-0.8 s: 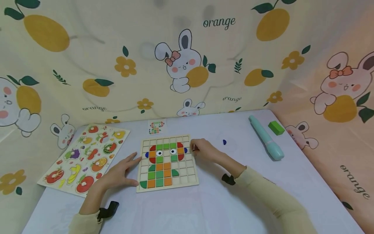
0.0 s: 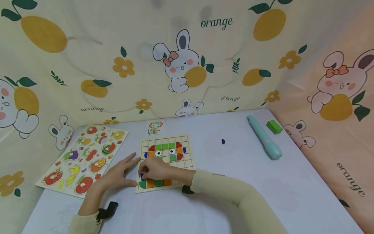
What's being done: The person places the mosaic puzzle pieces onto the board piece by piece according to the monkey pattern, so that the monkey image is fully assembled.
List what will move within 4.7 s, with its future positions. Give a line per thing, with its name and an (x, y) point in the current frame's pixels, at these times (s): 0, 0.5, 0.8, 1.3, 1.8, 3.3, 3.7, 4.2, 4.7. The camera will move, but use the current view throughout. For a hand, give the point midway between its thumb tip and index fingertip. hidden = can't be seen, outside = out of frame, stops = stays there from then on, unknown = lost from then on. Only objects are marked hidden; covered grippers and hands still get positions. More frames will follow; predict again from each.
blue semicircle puzzle piece: (223, 141) (223, 141) (223, 141) (223, 141) (223, 141) (216, 140) (217, 139) (215, 141) (212, 144)
right hand: (145, 176) (144, 179) (143, 179) (143, 179) (161, 166) (221, 138) (218, 141) (218, 142) (218, 145)

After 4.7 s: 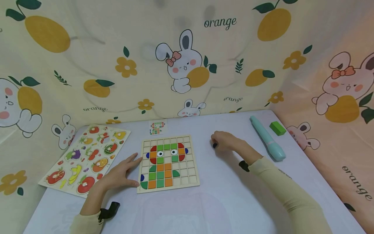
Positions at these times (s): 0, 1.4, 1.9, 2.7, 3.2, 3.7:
blue semicircle puzzle piece: (214, 145) (156, 159) (146, 171) (145, 168) hidden hidden
right hand: (220, 146) (160, 159) (149, 173) (147, 167) stops

